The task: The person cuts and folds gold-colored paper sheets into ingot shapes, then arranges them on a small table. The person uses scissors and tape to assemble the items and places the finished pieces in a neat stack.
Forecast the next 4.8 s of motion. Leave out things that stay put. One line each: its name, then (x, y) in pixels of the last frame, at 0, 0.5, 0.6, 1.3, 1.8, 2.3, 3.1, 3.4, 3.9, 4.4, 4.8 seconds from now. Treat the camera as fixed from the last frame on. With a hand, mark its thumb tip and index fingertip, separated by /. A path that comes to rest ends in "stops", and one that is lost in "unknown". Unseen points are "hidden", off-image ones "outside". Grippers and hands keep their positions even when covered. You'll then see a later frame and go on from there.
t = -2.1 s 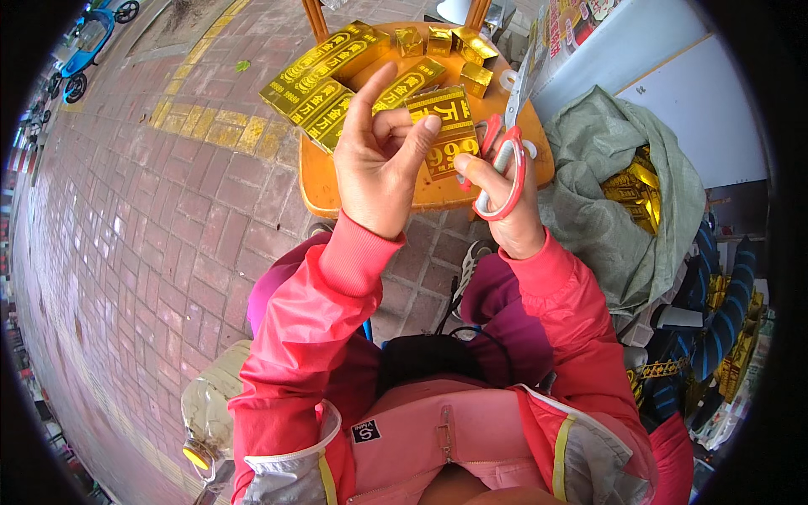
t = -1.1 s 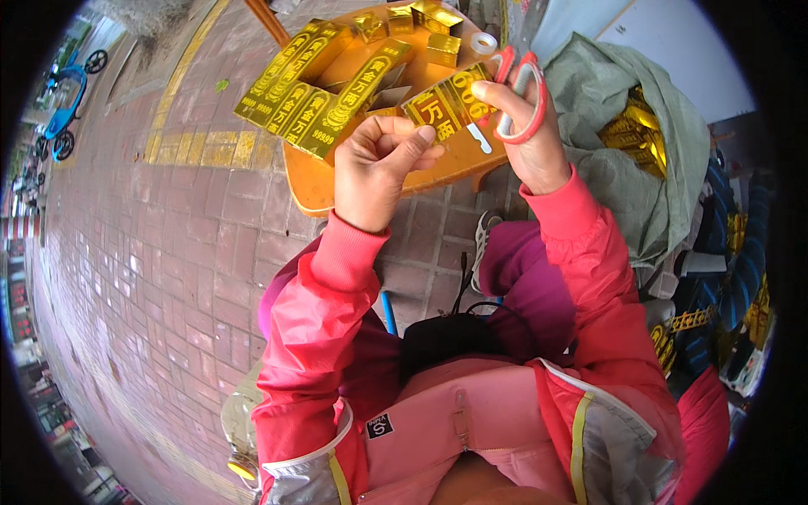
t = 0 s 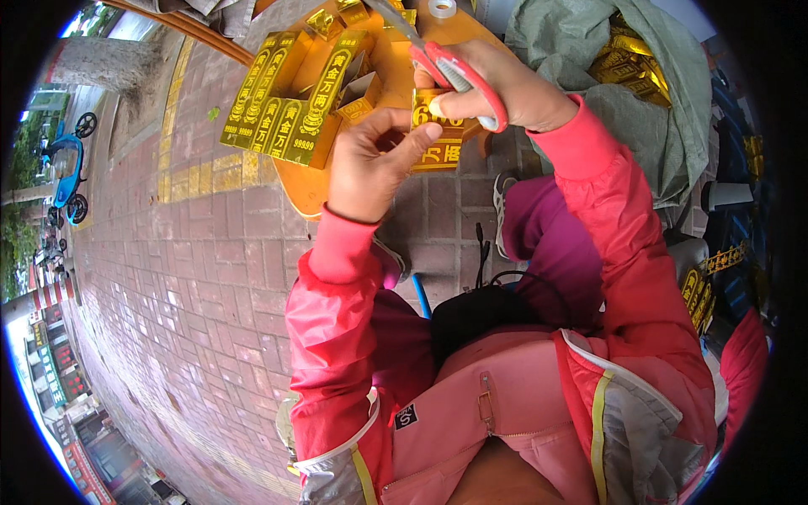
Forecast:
red-handled scissors: (432, 57) (427, 53) (427, 54) (424, 97) (417, 87) (411, 79) (445, 31) (492, 0) (509, 123) (494, 184) (477, 194)
gold paper sleeve printed 99.9: (437, 131) (378, 90) (376, 88) (415, 142) (416, 153) (303, 82) (345, 48) (387, 71) (351, 163) (360, 202) (373, 209)
left hand: (432, 128)/(428, 127) (373, 89)/(371, 112) (371, 88)/(370, 112) (405, 137)/(400, 125) (407, 145)/(403, 143) (284, 92)/(292, 83) (333, 59)/(343, 56) (372, 70)/(375, 76) (344, 153)/(352, 154) (354, 188)/(355, 192) (368, 196)/(371, 202)
right hand: (435, 106)/(427, 90) (404, 100)/(426, 102) (404, 98)/(425, 102) (441, 136)/(436, 119) (430, 138)/(430, 122) (395, 108)/(403, 117) (408, 58)/(412, 64) (461, 15)/(449, 23) (498, 125)/(509, 145) (521, 222)/(524, 201) (506, 227)/(510, 213)

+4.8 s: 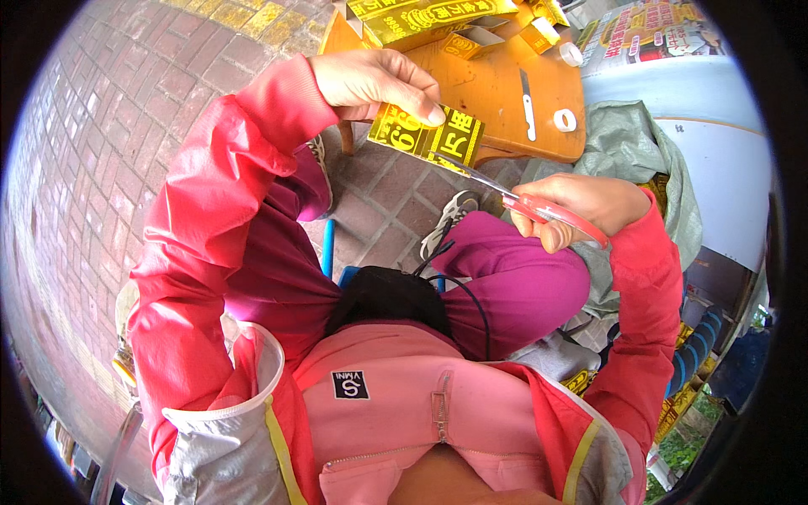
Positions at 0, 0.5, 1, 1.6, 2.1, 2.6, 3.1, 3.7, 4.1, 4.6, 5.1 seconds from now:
gold paper sleeve printed 99.9: (427, 135) (431, 138) (433, 133) (437, 136) (446, 141) (448, 145) (449, 148) (453, 149) stops
left hand: (437, 121)/(430, 128) (442, 124)/(438, 132) (446, 118)/(438, 125) (449, 119)/(446, 129) (454, 123)/(454, 131) (458, 130)/(459, 138) (462, 133)/(460, 142) (472, 134)/(463, 137) (471, 136)/(464, 141) stops
right hand: (529, 245)/(532, 236) (524, 245)/(525, 238) (528, 244)/(543, 229) (532, 245)/(545, 229) (520, 238)/(529, 233) (510, 225)/(520, 234) (511, 237)/(524, 242) (524, 251)/(527, 240) (534, 253)/(533, 241) (528, 250)/(541, 239) (524, 263)/(535, 242)

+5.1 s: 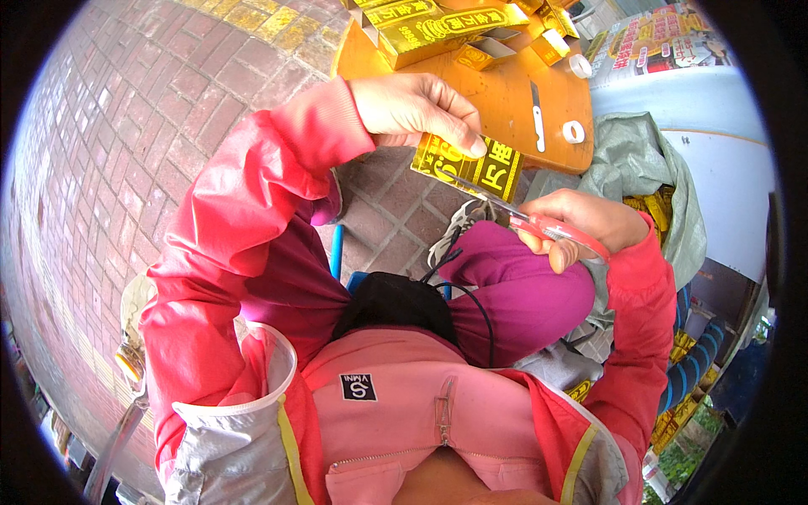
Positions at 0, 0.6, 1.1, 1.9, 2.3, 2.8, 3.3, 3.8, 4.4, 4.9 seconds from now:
red-handled scissors: (529, 221) (541, 187) (549, 102) (561, 121) (536, 197) (551, 172) (553, 158) stops
gold paper sleeve printed 99.9: (467, 164) (429, 99) (467, 110) (490, 58) (495, 48) (501, 63) (517, 82) (519, 89) stops
left hand: (485, 152)/(478, 156) (442, 88)/(436, 97) (472, 102)/(465, 103) (503, 54)/(497, 75) (507, 43)/(501, 59) (517, 58)/(505, 77) (527, 76)/(522, 84) (532, 87)/(531, 88) stops
right hand: (532, 272)/(542, 252) (540, 190)/(542, 201) (498, 122)/(510, 117) (547, 131)/(568, 119) (524, 229)/(519, 239) (539, 189)/(525, 203) (545, 182)/(520, 192) (529, 198)/(532, 199) (535, 192)/(534, 188) (525, 190)/(534, 193)

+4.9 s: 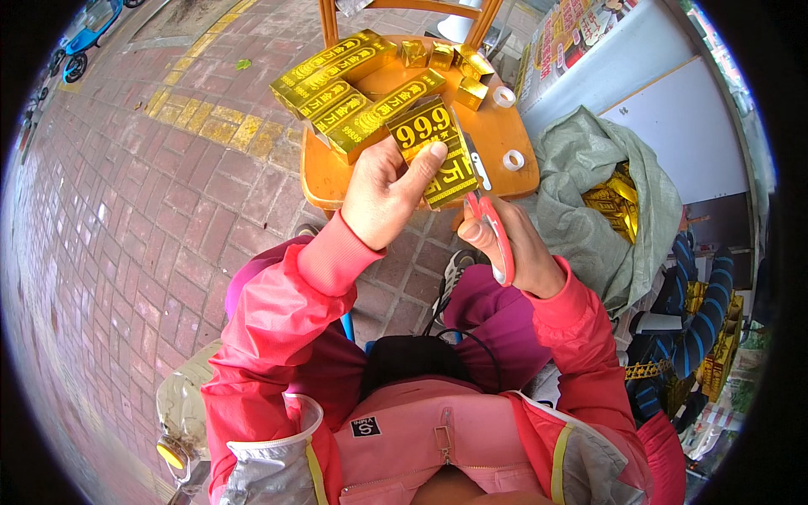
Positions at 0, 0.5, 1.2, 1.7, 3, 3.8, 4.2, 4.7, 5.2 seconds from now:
left hand: (442, 148)/(448, 148) (442, 149)/(448, 147) (442, 150)/(447, 148) (441, 150)/(447, 151) (443, 159)/(453, 163) (444, 157)/(451, 162) (441, 155)/(449, 162) (450, 166)/(460, 170) unknown
right hand: (458, 230)/(477, 228) (455, 234)/(470, 224) (451, 231)/(472, 227) (451, 230)/(468, 226) (466, 233)/(458, 222) (455, 233)/(457, 216) (482, 217)/(472, 237) (474, 230)/(451, 214) (464, 236)/(468, 229)

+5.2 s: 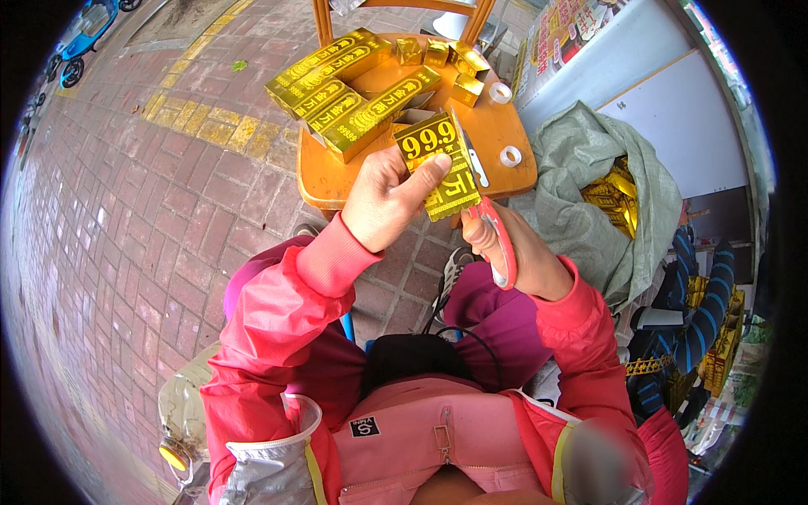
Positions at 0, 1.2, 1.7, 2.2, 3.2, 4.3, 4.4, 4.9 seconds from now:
red-handled scissors: (482, 202) (483, 203) (484, 198) (519, 136) (515, 109) (496, 120) stops
gold paper sleeve printed 99.9: hidden (439, 164) (438, 166) (399, 124) (384, 110) (428, 149) (440, 169) (451, 170)
right hand: (461, 233)/(464, 226) (463, 222)/(453, 220) (462, 216)/(461, 219) (505, 147)/(526, 153) (514, 124)/(521, 118) (492, 114)/(492, 106) (477, 151)/(471, 139) (463, 175)/(456, 158)

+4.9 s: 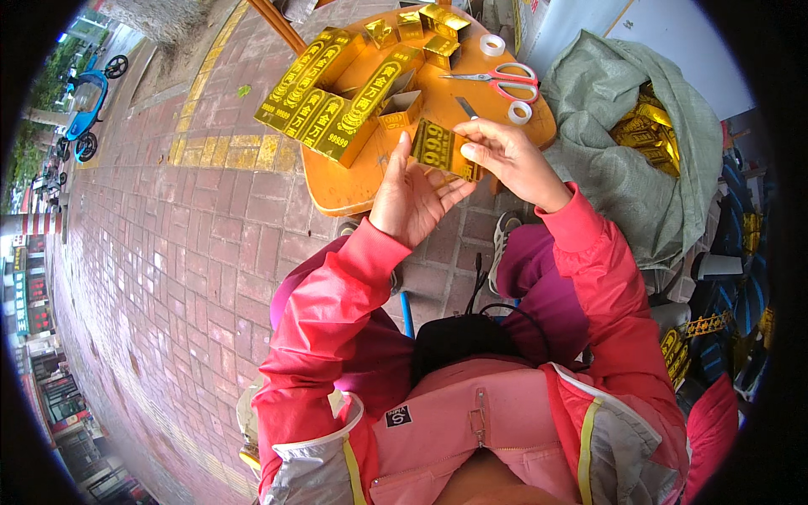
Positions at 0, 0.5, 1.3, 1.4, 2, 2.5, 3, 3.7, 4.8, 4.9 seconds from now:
gold paper sleeve printed 99.9: (447, 150) (450, 150) (454, 142) (454, 144) (467, 152) (453, 149) (443, 16) (423, 21) stops
gold paper sleeve printed 99.9: (399, 110) (399, 110) (399, 110) (399, 110) (399, 110) (399, 110) (399, 110) (408, 108) (405, 148) (395, 146)
pair of long gold paper boxes: (304, 80) (304, 80) (304, 80) (304, 80) (304, 80) (304, 80) (304, 80) (314, 83) (317, 135) (317, 135)
left hand: (398, 132)/(454, 137) (393, 134)/(444, 127) (452, 171)/(430, 122) (449, 168)/(431, 125) (444, 162)/(435, 141) (453, 164)/(441, 129) (328, 120)/(306, 106) (303, 106)/(277, 104) (355, 129)/(423, 119) (349, 123)/(426, 110)
right hand: (464, 150)/(454, 133) (448, 180)/(450, 128) (477, 164)/(461, 116) (475, 170)/(461, 118) (475, 175)/(467, 117) (465, 158)/(462, 130) (462, 16)/(463, 8) (422, 110)/(419, 98) (418, 122)/(405, 117) (408, 119)/(394, 119)

